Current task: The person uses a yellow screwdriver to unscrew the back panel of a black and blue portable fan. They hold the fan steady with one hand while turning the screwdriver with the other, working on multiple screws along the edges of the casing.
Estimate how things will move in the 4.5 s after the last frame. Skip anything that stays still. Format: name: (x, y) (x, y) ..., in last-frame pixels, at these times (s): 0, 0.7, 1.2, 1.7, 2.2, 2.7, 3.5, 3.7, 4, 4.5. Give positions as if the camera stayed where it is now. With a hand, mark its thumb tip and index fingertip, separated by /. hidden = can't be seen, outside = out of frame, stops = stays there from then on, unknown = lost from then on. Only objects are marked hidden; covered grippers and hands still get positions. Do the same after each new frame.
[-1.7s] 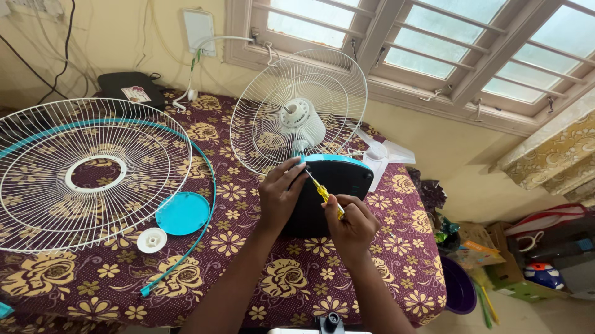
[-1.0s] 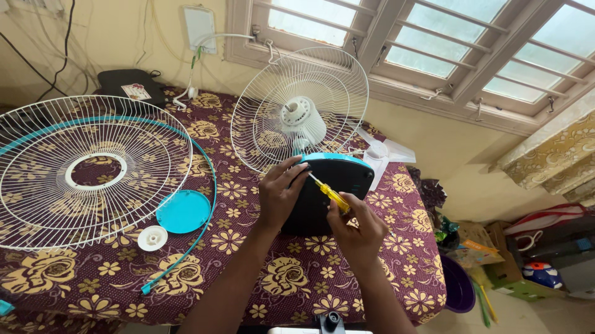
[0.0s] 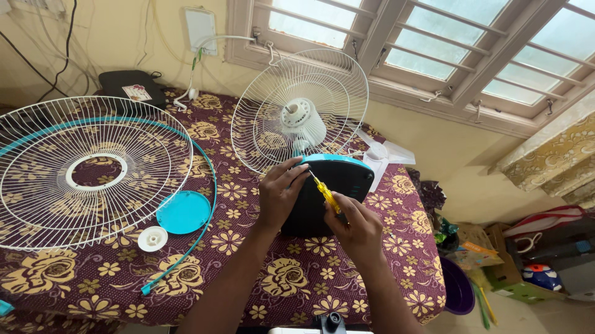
yellow screwdriver: (325, 193) (324, 193) (323, 195) (366, 220) (407, 267) (381, 256) (402, 254) (384, 233) (360, 218) (358, 215)
table fan with black and blue base: (323, 166) (323, 164) (322, 165) (323, 166) (340, 155) (340, 155) (327, 162) (328, 161) stops
left hand: (307, 174)/(305, 165) (306, 172)/(303, 163) (306, 172)/(303, 163) (308, 184)/(293, 162) (316, 219)/(278, 191) (356, 249)/(358, 238) (345, 230)/(351, 213) (345, 228)/(352, 214) (345, 230)/(351, 217) (348, 229)/(350, 221)
right hand: (325, 206)/(333, 193) (322, 206)/(330, 193) (319, 207)/(329, 197) (375, 231)/(381, 227) (427, 265)/(421, 259) (390, 250)/(382, 248) (396, 237)/(379, 242) (373, 215)/(371, 221) (349, 209)/(360, 212) (346, 206)/(356, 207)

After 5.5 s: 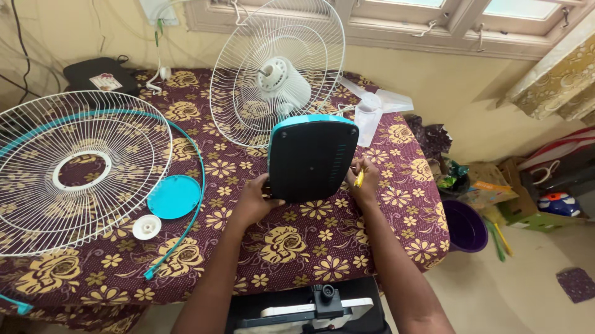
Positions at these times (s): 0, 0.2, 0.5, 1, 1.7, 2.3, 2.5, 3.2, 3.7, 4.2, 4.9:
yellow screwdriver: (360, 177) (356, 180) (355, 181) (359, 182) (361, 179) (356, 206) (319, 225) (306, 216) (301, 220) (299, 223) (296, 218)
right hand: (346, 167)/(357, 173) (343, 170)/(354, 174) (345, 170)/(355, 175) (352, 165)/(360, 172) (355, 163)/(361, 171) (351, 181)/(348, 185) (300, 204)/(300, 201) (285, 206)/(284, 200) (289, 209)/(286, 199) (288, 212)/(283, 203) (287, 207)/(281, 200)

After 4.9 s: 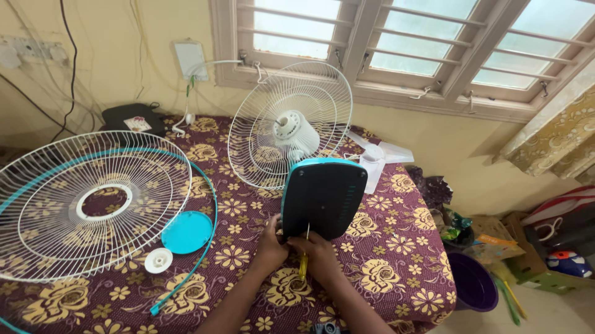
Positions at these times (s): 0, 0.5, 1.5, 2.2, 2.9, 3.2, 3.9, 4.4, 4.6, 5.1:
yellow screwdriver: (304, 258) (303, 260) (303, 253) (312, 250) (310, 252) (310, 253) (313, 274) (308, 271) stops
right hand: (295, 246)/(290, 239) (291, 245)/(291, 241) (289, 241)/(298, 241) (295, 242)/(314, 246) (295, 241)/(313, 247) (295, 243)/(314, 249) (304, 265)/(309, 265) (302, 267)/(300, 264) stops

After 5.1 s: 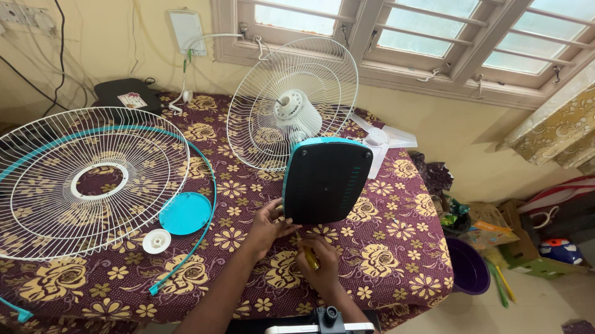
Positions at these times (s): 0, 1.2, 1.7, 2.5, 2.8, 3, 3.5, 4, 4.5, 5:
yellow screwdriver: (308, 253) (303, 249) (300, 249) (303, 246) (304, 245) (301, 248) (298, 247) (294, 248) stops
right hand: (302, 249)/(300, 243) (294, 247)/(300, 244) (295, 257)/(296, 250) (302, 250)/(301, 248) (300, 249)/(304, 248) (295, 253)/(300, 251) (290, 256)/(299, 252) (282, 263)/(298, 263) (284, 270)/(285, 255) (281, 264)/(296, 265)

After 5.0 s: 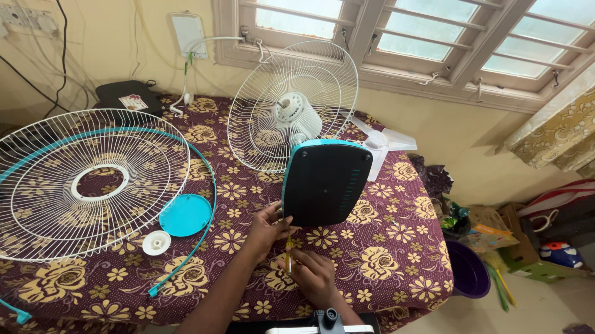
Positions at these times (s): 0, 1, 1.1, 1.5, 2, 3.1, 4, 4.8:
right hand: (280, 266)/(295, 267) (281, 264)/(296, 268) (284, 263)/(292, 260) (285, 273)/(282, 255) (275, 277)/(290, 273) (277, 277)/(293, 270) (285, 274)/(284, 261) (282, 273)/(290, 263)

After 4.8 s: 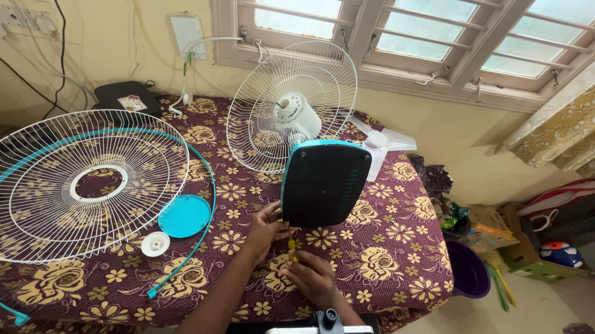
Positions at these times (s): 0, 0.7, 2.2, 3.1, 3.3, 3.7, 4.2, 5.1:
right hand: (282, 274)/(290, 264) (290, 272)/(289, 264) (277, 276)/(287, 275) (278, 276)/(289, 269) (284, 275)/(287, 269) (285, 275)/(284, 271) (277, 279)/(294, 281) (279, 278)/(280, 275)

